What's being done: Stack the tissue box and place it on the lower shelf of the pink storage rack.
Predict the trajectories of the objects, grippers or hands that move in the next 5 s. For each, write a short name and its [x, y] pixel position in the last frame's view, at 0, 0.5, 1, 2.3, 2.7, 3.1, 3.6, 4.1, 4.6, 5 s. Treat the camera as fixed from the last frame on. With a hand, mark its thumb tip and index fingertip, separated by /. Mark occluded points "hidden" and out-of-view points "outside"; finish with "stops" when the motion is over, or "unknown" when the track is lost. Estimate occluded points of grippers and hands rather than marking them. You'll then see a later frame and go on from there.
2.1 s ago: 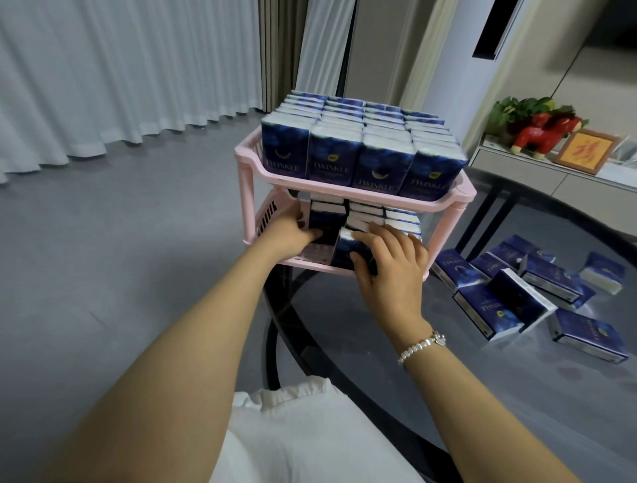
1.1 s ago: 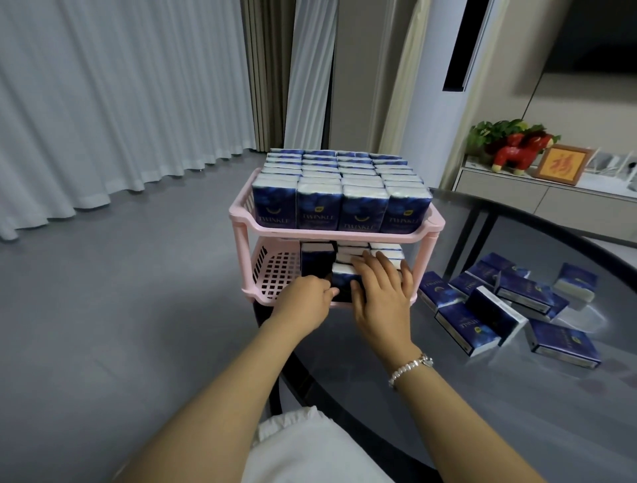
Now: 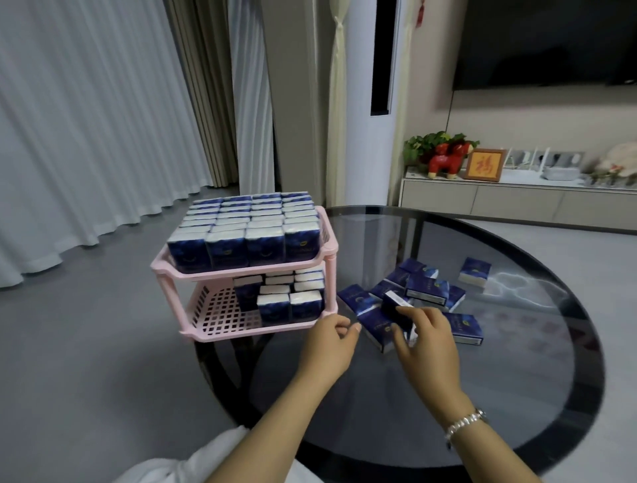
blue tissue pack: [377, 328] [384, 325] [372, 327] [386, 323] [381, 323] [393, 324] [382, 318] [381, 318] [278, 305] [224, 301]
blue tissue pack: [397, 312] [408, 305] [397, 314] [386, 315] [381, 315] [399, 320] [384, 330] [384, 327] [282, 313] [231, 308]
blue tissue pack: [463, 328] [463, 328] [463, 328] [449, 322] [428, 311] [408, 316] [389, 350] [387, 348] [287, 333] [240, 322]
left hand: [356, 320]/[350, 318] [392, 328]/[364, 316] [367, 314]/[367, 305] [379, 312]/[373, 313] [377, 312]/[366, 317] [402, 319]/[382, 308] [378, 352]/[360, 300] [387, 347]/[357, 295] [286, 343]/[272, 306] [241, 334]/[220, 300]
right hand: [393, 327]/[398, 307] [418, 312]/[419, 305] [419, 312]/[411, 307] [440, 316]/[471, 322] [436, 309]/[437, 300] [409, 315]/[414, 311] [395, 355]/[399, 304] [396, 351]/[394, 313] [289, 333]/[295, 283] [235, 324]/[232, 278]

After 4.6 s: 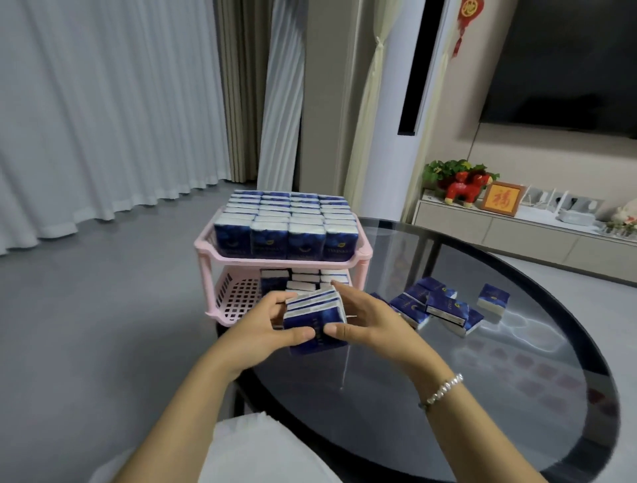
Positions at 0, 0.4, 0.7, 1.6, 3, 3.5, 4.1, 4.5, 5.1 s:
blue tissue pack: [311, 300] [254, 289] [256, 282] [273, 276] stops
blue tissue pack: [314, 308] [259, 297] [261, 289] [273, 285] stops
blue tissue pack: [317, 328] [266, 311] [265, 301] [274, 301] [268, 302] stops
blue tissue pack: [376, 300] [376, 300] [376, 300] [376, 300] [376, 300] [406, 328] [400, 348] [411, 354] [416, 334]
blue tissue pack: [409, 310] [409, 310] [409, 310] [409, 310] [409, 310] [409, 309] [406, 317] [410, 344] [413, 327]
left hand: [317, 337]/[304, 300] [267, 323]/[248, 288] [264, 307]/[246, 281] [273, 309]/[260, 302] [393, 309]/[384, 292] [408, 323]/[403, 318] [387, 328]/[379, 320] [409, 324]/[388, 330] [417, 320]/[405, 316]
right hand: [323, 327]/[328, 281] [265, 312]/[265, 268] [260, 300]/[263, 265] [273, 298]/[263, 269] [418, 315]/[422, 300] [415, 320]/[420, 310] [416, 318]/[416, 304] [425, 337]/[423, 329] [432, 316]/[433, 302]

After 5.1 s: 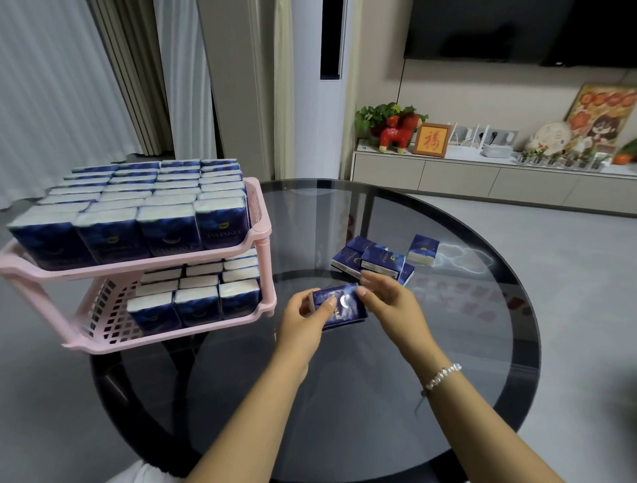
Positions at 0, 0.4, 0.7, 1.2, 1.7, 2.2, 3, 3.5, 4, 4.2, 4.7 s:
blue tissue pack: [338, 314] [330, 303] [329, 304] [336, 315] [332, 312] [329, 313] [322, 317] [331, 313] [330, 301] stops
blue tissue pack: [337, 304] [330, 294] [329, 294] [336, 308] [333, 304] [330, 305] [324, 308] [333, 306] stops
blue tissue pack: [382, 261] [379, 259] [372, 263] [339, 296] [334, 293] [331, 295] [324, 298] [334, 299] [336, 325] [337, 322] [336, 315]
blue tissue pack: [403, 274] [403, 274] [403, 274] [403, 274] [392, 273] [382, 287] [381, 284] [335, 294] [342, 349] stops
left hand: [340, 297]/[327, 293] [327, 288]/[314, 278] [327, 286]/[310, 273] [316, 276]/[307, 271] [324, 285]/[305, 276] [322, 286]/[301, 276] [315, 290]/[294, 280] [341, 295]/[323, 282] [340, 371]/[328, 284] [343, 367]/[332, 291] [343, 357]/[315, 275]
right hand: [356, 287]/[358, 271] [381, 258]/[400, 251] [370, 268]/[382, 252] [349, 294]/[350, 274] [389, 267]/[405, 257] [372, 290]/[390, 265] [389, 270]/[391, 272] [344, 294]/[354, 299] [353, 359]/[341, 285] [352, 356]/[340, 283] [349, 351]/[338, 291]

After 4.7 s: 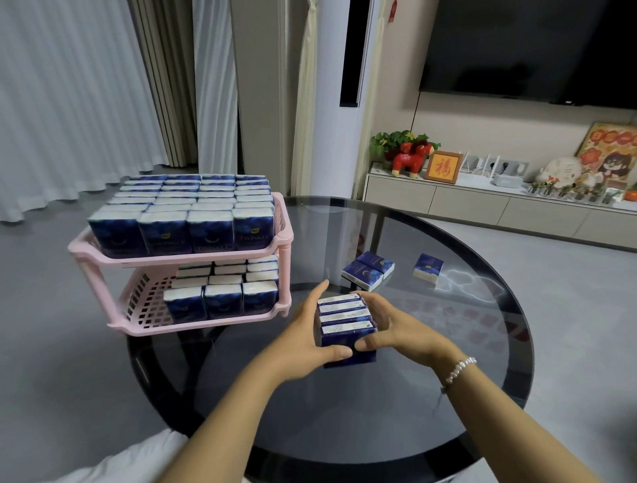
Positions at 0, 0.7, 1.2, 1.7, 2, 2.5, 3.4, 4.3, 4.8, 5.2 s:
blue tissue pack: [338, 301] [183, 291] [141, 296] [118, 299] [117, 300] [118, 290] hidden hidden hidden hidden
blue tissue pack: [341, 309] [188, 300] [147, 305] [126, 306] [124, 306] [123, 299] hidden hidden hidden hidden
blue tissue pack: [344, 318] [193, 311] [153, 315] [133, 314] [131, 313] [127, 307] hidden hidden hidden hidden
blue tissue pack: [348, 342] [198, 338] [155, 336] [140, 331] [139, 329] [131, 320] [152, 289] [160, 279] stops
left hand: [349, 353]/[328, 280] [205, 369]/[178, 287] [139, 352]/[89, 325] [126, 349]/[103, 287] [125, 353]/[108, 289] [122, 340]/[108, 290] [139, 300]/[110, 300] [143, 297]/[112, 298] [148, 308]/[108, 303] [197, 320]/[189, 306]
right hand: [354, 347]/[348, 296] [192, 354]/[204, 279] [139, 353]/[154, 275] [120, 348]/[135, 276] [114, 343]/[123, 273] [127, 334]/[137, 263] [142, 289]/[146, 259] [150, 288]/[161, 261] [152, 285]/[166, 270] [212, 297]/[209, 285]

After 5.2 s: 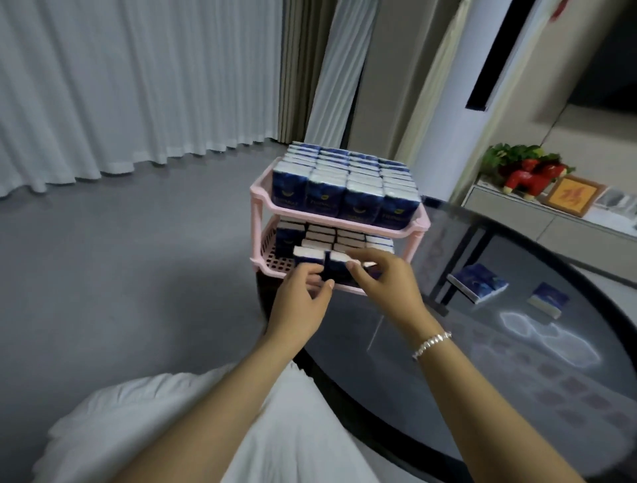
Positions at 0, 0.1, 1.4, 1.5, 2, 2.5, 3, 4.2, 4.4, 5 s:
blue tissue pack: [471, 286] [471, 286] [486, 275] [484, 278] [491, 278] [475, 287] [440, 313] [314, 282] [309, 282] [274, 244]
blue tissue pack: [487, 278] [487, 278] [491, 268] [491, 270] [490, 273] [473, 283] [438, 307] [316, 292] [311, 293] [279, 254]
blue tissue pack: [548, 300] [548, 300] [548, 300] [548, 300] [548, 300] [518, 296] [483, 308] [318, 312] [313, 317] [284, 274]
left hand: [331, 277]/[323, 263] [354, 284]/[350, 273] [484, 256]/[479, 249] [484, 256]/[480, 252] [489, 271]/[489, 271] [476, 282]/[469, 277] [440, 308]/[441, 303] [299, 317]/[300, 269] [307, 316]/[289, 263] [275, 281]/[271, 249]
right hand: [349, 261]/[345, 250] [378, 272]/[372, 264] [508, 270]/[518, 272] [508, 270]/[518, 272] [527, 274]/[528, 268] [510, 299]/[527, 280] [489, 318]/[499, 305] [316, 320]/[331, 273] [315, 330]/[328, 279] [280, 278]/[288, 237]

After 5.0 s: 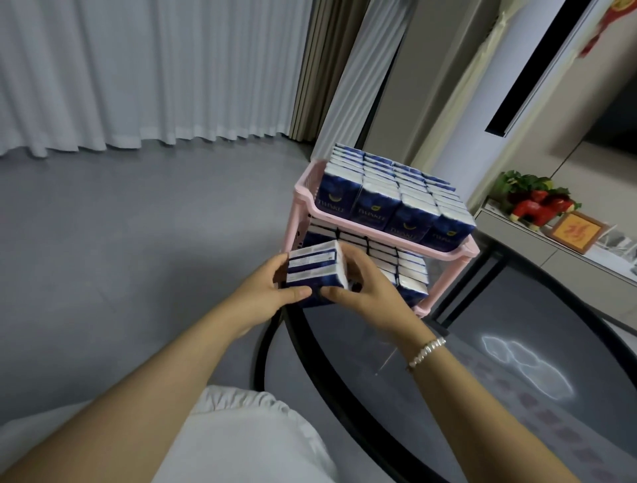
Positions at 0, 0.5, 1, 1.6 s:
pink two-tier storage rack: [381, 236] [381, 236] [386, 235] [402, 237]
blue tissue pack: [314, 251] [319, 241] [321, 233] [346, 235]
blue tissue pack: [316, 262] [317, 251] [319, 244] [344, 243]
blue tissue pack: [317, 284] [312, 266] [317, 262] [340, 260]
left hand: [308, 290]/[308, 255] [299, 273]/[286, 239] [301, 264]/[289, 236] [331, 273]/[315, 235]
right hand: [320, 289]/[328, 245] [311, 263]/[319, 216] [307, 261]/[316, 221] [354, 259]/[360, 240]

